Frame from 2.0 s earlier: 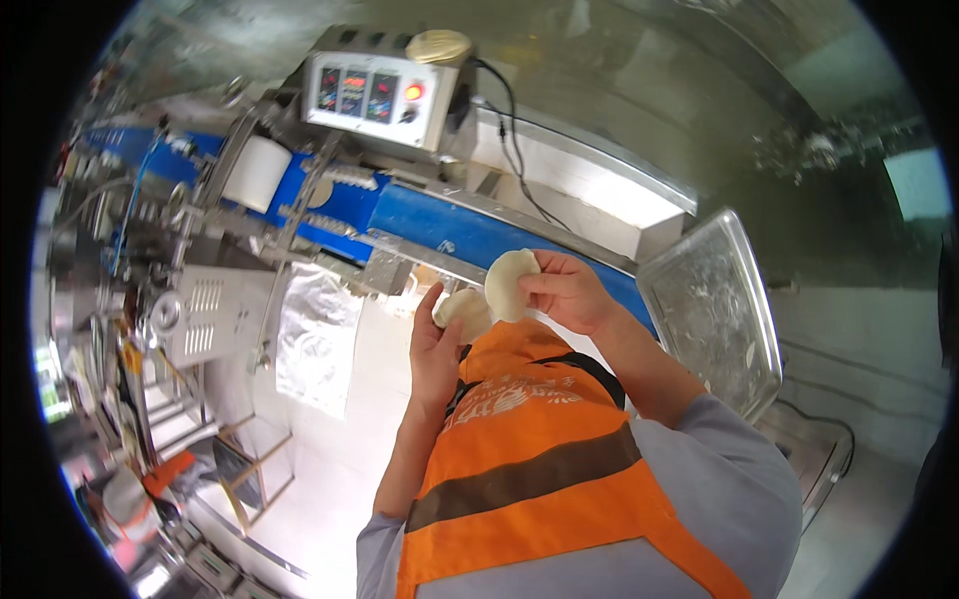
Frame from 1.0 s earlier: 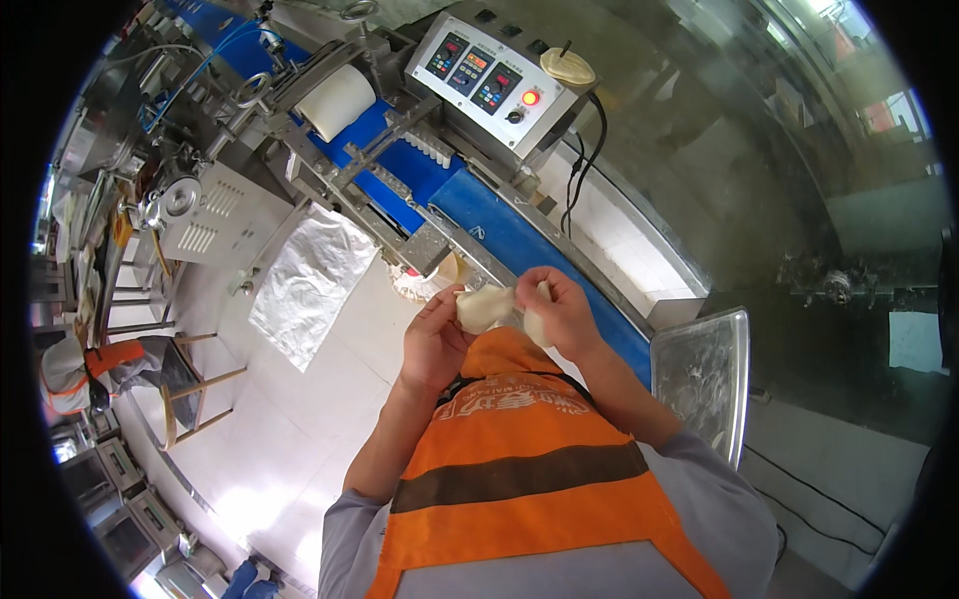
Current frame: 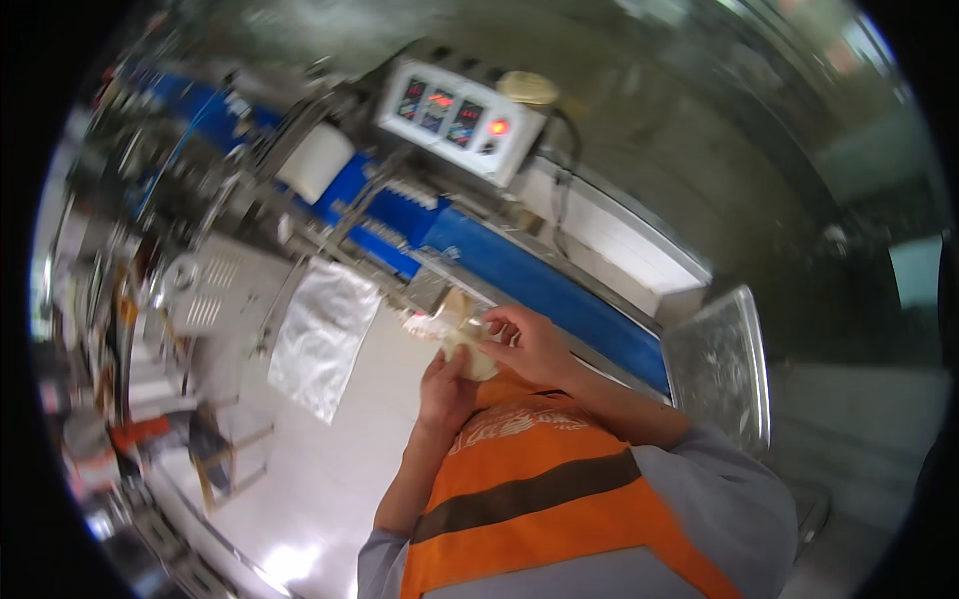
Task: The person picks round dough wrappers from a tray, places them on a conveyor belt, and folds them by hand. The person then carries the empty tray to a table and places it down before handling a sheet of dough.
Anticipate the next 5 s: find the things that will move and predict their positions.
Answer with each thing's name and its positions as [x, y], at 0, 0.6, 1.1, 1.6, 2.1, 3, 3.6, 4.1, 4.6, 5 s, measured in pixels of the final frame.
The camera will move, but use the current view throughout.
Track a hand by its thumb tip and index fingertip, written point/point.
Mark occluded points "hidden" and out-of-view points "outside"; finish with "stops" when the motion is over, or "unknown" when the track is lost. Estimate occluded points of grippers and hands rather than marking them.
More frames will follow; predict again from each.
large metal baking tray: [718, 368] [718, 368] [718, 368] [718, 368] [718, 368] [718, 383] [713, 357] [569, 447] [334, 526] [292, 572]
crumpled dough wrapper: [472, 359] [526, 380] [581, 410] [600, 446] [567, 442] [527, 501] hidden hidden hidden outside
left hand: [459, 346]/[471, 331] [533, 371]/[547, 367] [588, 397]/[597, 390] [597, 436]/[600, 429] [576, 453]/[589, 449] [516, 501]/[527, 504] [525, 530]/[527, 536] [421, 571]/[431, 574] outside outside
right hand: [486, 347]/[490, 323] [666, 423]/[671, 421] [694, 436]/[695, 434] [729, 414]/[732, 412] [587, 480]/[588, 463] [697, 400]/[674, 399] [709, 401]/[688, 396] [577, 493]/[554, 493] [396, 542]/[397, 544] [311, 562]/[319, 564]

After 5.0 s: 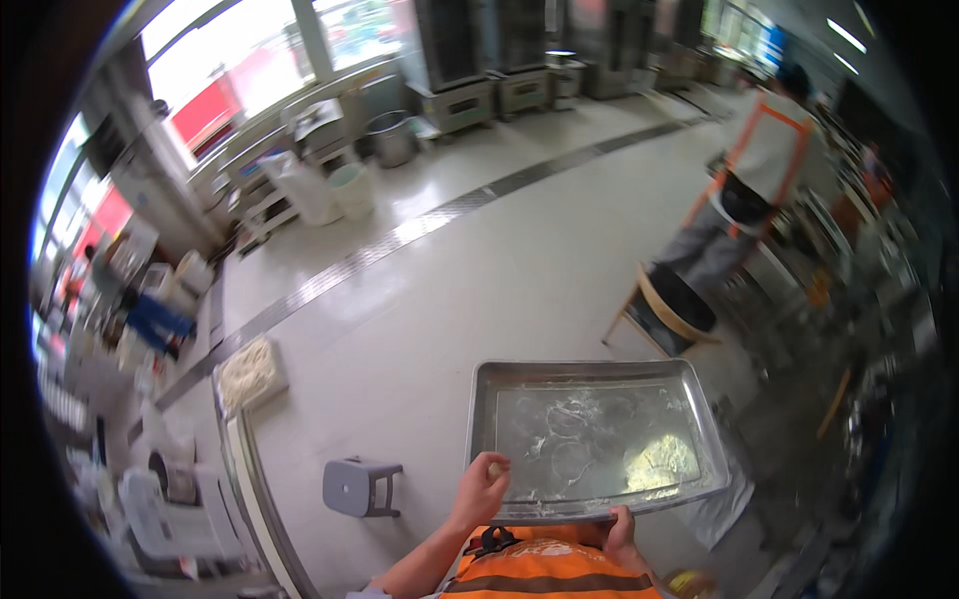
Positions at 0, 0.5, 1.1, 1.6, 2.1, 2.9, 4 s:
large metal baking tray: [590, 437] [498, 323] [511, 214] [539, 105] [590, 82] [661, 86] [761, 99]
crumpled dough wrapper: [494, 470] hidden hidden [491, 140] [544, 102] [624, 76] hidden
left hand: [506, 468]/[502, 463] [474, 348]/[474, 366] [490, 202]/[487, 199] [498, 130]/[498, 127] [542, 93]/[548, 94] [615, 64]/[611, 62] [731, 90]/[733, 92]
right hand: [617, 507]/[603, 509] [571, 365]/[563, 378] [548, 261]/[538, 270] [546, 160]/[540, 169] [584, 127]/[579, 131] [649, 109]/[645, 111] [739, 118]/[736, 121]

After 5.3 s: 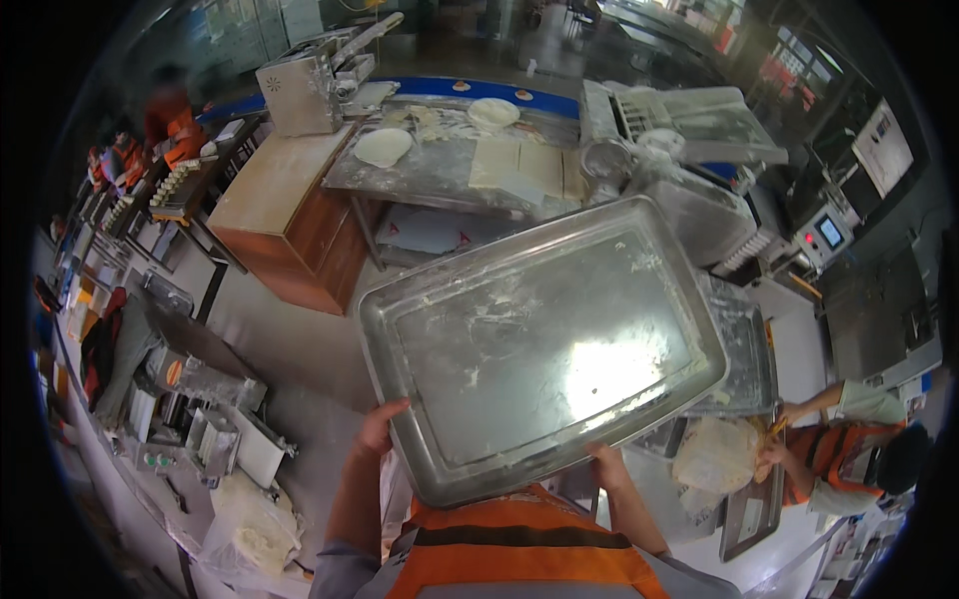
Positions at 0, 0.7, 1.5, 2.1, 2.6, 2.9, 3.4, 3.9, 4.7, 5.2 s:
large metal baking tray: [539, 347] [369, 216] [276, 195] [287, 183] stops
crumpled dough wrapper: hidden hidden hidden [379, 183] [494, 241] [584, 291] [717, 375] stops
left hand: [402, 400]/[416, 399] [320, 339]/[330, 324] [306, 233]/[309, 231] [373, 170]/[379, 173] [389, 141]/[397, 151] [406, 141]/[412, 148] [413, 150]/[420, 158] [411, 151]/[419, 159] [476, 207]/[481, 212] [458, 212]/[463, 216]
right hand: [587, 446]/[582, 433] [425, 239]/[427, 252] [403, 202]/[405, 206] [390, 158]/[394, 159] [456, 142]/[453, 155] [525, 213]/[523, 222] [626, 293]/[614, 293] [524, 363]/[517, 362] [635, 473]/[651, 479] [551, 269]/[557, 266]

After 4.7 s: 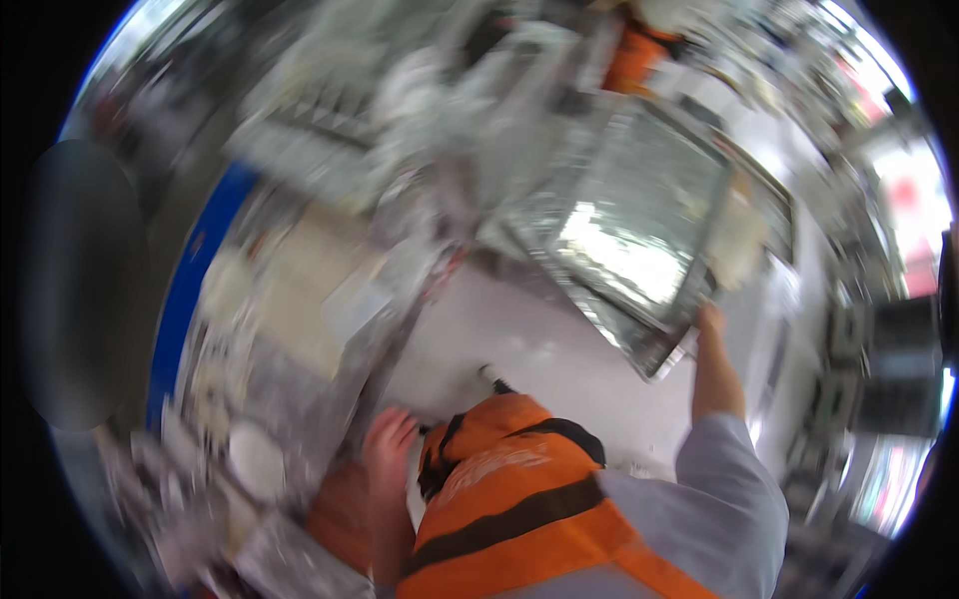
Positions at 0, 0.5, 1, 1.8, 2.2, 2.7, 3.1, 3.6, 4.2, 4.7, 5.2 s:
white plastic dough scraper: [357, 304] [357, 304] [349, 316] [346, 248] stops
rectangular dough sheet: [300, 322] [300, 322] [300, 322] [309, 327] [311, 335] [263, 309] [160, 362] [98, 435] [106, 460] [128, 473] [123, 469]
left hand: [395, 421]/[396, 410] [400, 448]/[401, 437] [326, 504]/[326, 496] [341, 393]/[346, 391] [346, 386]/[336, 386] [300, 357]/[303, 346] [189, 395]/[185, 375] [109, 472]/[104, 465] [144, 519]/[134, 511] [148, 521]/[135, 509] [151, 525]/[136, 512]
right hand: [699, 318]/[709, 304] [489, 336]/[486, 326] [370, 328]/[354, 292] [305, 302]/[289, 283] [306, 319]/[306, 312] [245, 289]/[238, 281] [132, 291]/[138, 295] [65, 392]/[69, 387] [75, 429]/[79, 423] [100, 466]/[108, 464] [89, 448]/[89, 439]

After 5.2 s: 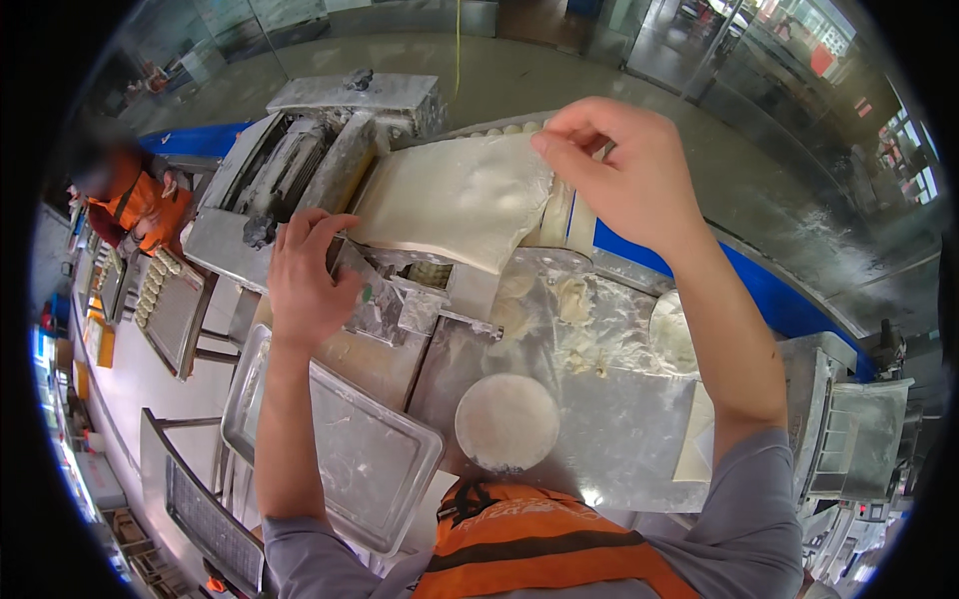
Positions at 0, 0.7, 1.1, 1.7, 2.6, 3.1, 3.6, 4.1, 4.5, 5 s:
rectangular dough sheet: [454, 198] [459, 198] [460, 188] [421, 200] stops
round dough wrapper: [507, 315] [507, 315] [507, 315] [507, 315] [523, 329] hidden hidden hidden hidden [512, 335]
left hand: [336, 269]/[348, 221] [345, 280]/[363, 218] [400, 251]/[456, 208] [357, 252]/[374, 215] [358, 261]/[354, 216] [351, 267]/[351, 214] [357, 260]/[352, 212] [363, 257]/[357, 214] [363, 263]/[357, 219] [374, 257]/[360, 218]
right hand: [549, 139]/[562, 135] [611, 279]/[605, 285] [602, 342]/[598, 349] [571, 355]/[570, 358] [549, 333]/[547, 332] [577, 309]/[579, 309] [509, 294]/[509, 289] [521, 293]/[524, 277] [522, 309]/[524, 284] [512, 338]/[521, 319]

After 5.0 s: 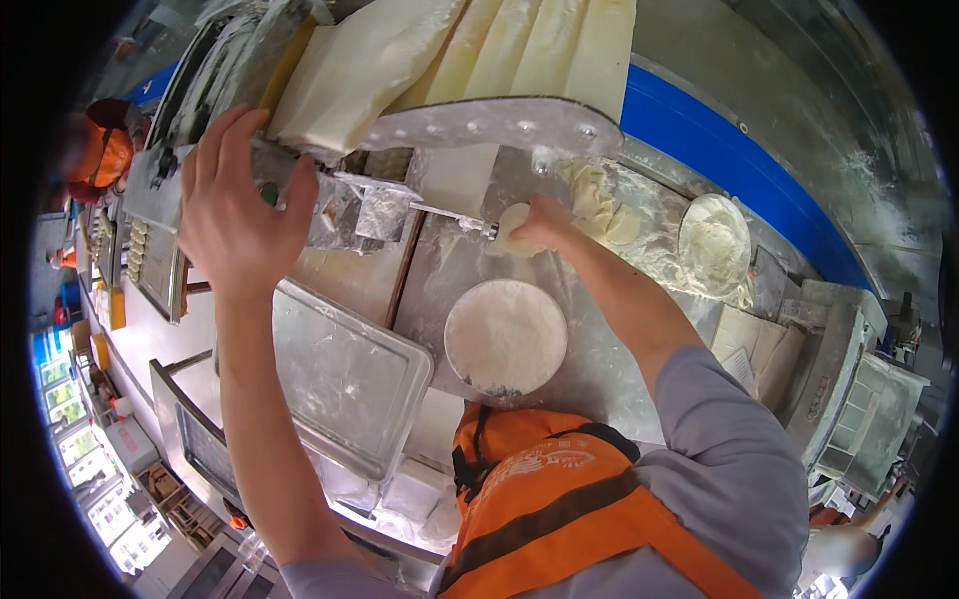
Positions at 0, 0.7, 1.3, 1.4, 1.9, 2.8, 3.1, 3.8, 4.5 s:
round dough wrapper: [517, 229] [429, 344] [338, 378] [332, 382] [356, 363] [342, 371] [347, 373] [337, 377] hidden
round dough wrapper: hidden [437, 357] [336, 381] [329, 384] [322, 397] [318, 404] [318, 404] hidden hidden
left hand: [293, 156]/[265, 110] [405, 356]/[420, 327] [322, 376]/[327, 367] [306, 382]/[316, 369] [323, 400]/[308, 393] [339, 373]/[339, 371] [342, 376]/[342, 376] [322, 376]/[301, 367] [476, 319]/[466, 289]
right hand: [516, 234]/[527, 211] [433, 366]/[444, 344] [294, 254]/[314, 199] [290, 255]/[314, 200] [368, 297]/[370, 241] [534, 223]/[529, 238] [478, 76]/[473, 68] [561, 256]/[575, 231] [701, 391]/[688, 399]

